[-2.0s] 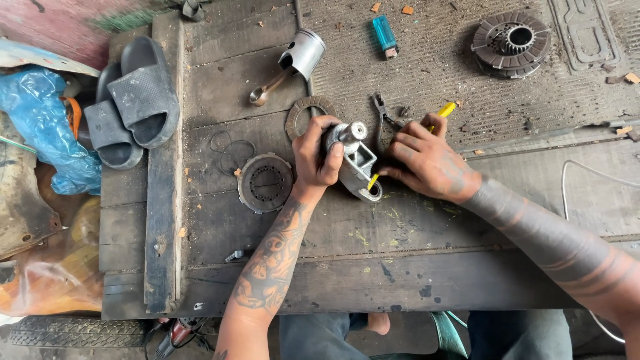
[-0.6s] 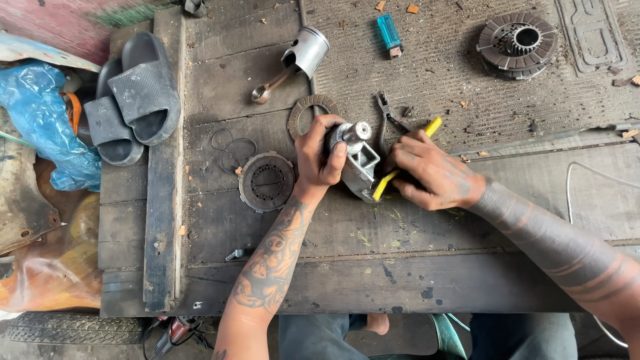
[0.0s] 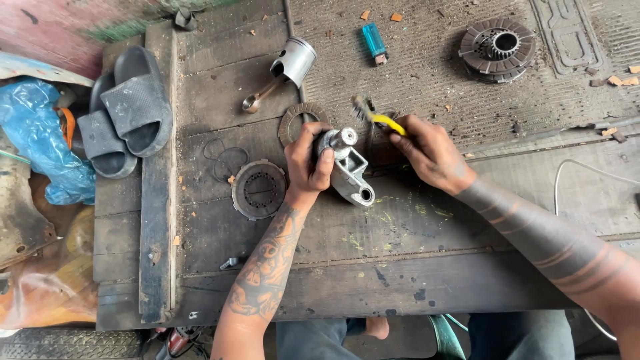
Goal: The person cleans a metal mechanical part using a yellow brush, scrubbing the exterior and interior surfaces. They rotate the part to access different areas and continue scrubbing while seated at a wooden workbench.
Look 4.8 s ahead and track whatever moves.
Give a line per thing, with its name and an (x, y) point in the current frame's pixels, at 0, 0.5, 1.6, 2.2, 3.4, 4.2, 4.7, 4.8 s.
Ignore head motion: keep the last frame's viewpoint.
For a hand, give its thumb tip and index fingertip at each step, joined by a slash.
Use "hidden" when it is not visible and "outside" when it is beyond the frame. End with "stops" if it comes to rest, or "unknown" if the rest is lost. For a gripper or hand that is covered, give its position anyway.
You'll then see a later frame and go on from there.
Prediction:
yellow brush: (394, 126) (442, 104) (399, 146) (387, 169) (384, 169) (391, 159) (390, 163) (390, 165)
left hand: (330, 151)/(331, 133) (330, 151)/(332, 134) (335, 151)/(335, 133) (326, 162)/(331, 137) (327, 163)/(329, 139) stops
right hand: (398, 142)/(398, 137) (441, 112)/(424, 113) (393, 155)/(401, 145) (382, 183)/(389, 169) (380, 182)/(384, 169) (386, 170)/(391, 156) (384, 172)/(390, 158) (384, 175)/(389, 162)

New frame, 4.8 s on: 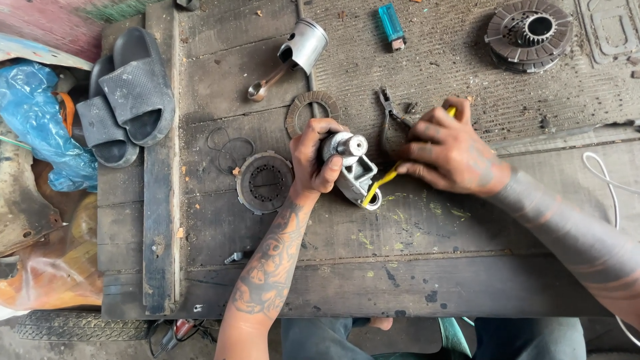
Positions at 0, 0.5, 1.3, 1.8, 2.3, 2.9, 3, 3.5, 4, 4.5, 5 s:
yellow brush: (406, 161) (406, 156) (411, 152) (413, 151) (416, 146) (402, 172) (409, 155) (403, 165) (398, 173) (400, 174) (402, 167)
right hand: (400, 172)/(405, 157) (400, 164)/(411, 153) (405, 161)/(414, 149) (406, 161)/(416, 147) (410, 155)/(419, 144) (393, 183)/(404, 172) (401, 164)/(412, 153) (394, 174)/(405, 163) (391, 181)/(402, 172) (390, 185)/(397, 174) (395, 176)/(406, 166)

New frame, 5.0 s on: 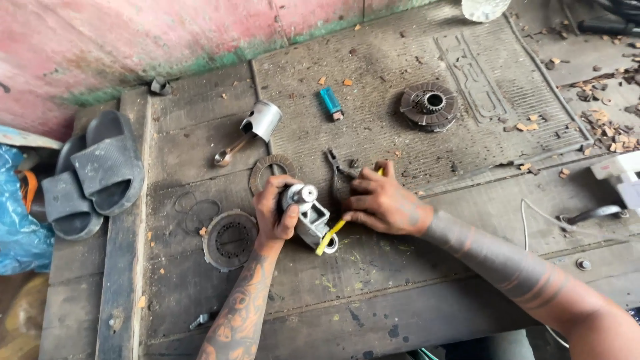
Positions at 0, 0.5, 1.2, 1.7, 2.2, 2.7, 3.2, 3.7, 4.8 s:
yellow brush: (349, 212) (348, 214) (353, 203) (350, 212) (350, 209) (354, 205) (349, 218) (357, 195) (358, 197)
right hand: (344, 220)/(353, 211) (343, 222)/(351, 212) (347, 210)/(353, 201) (344, 220)/(346, 205) (346, 216)/(347, 201) (346, 213)/(359, 203) (344, 228)/(354, 216) (351, 202)/(363, 193) (351, 205)/(362, 194)

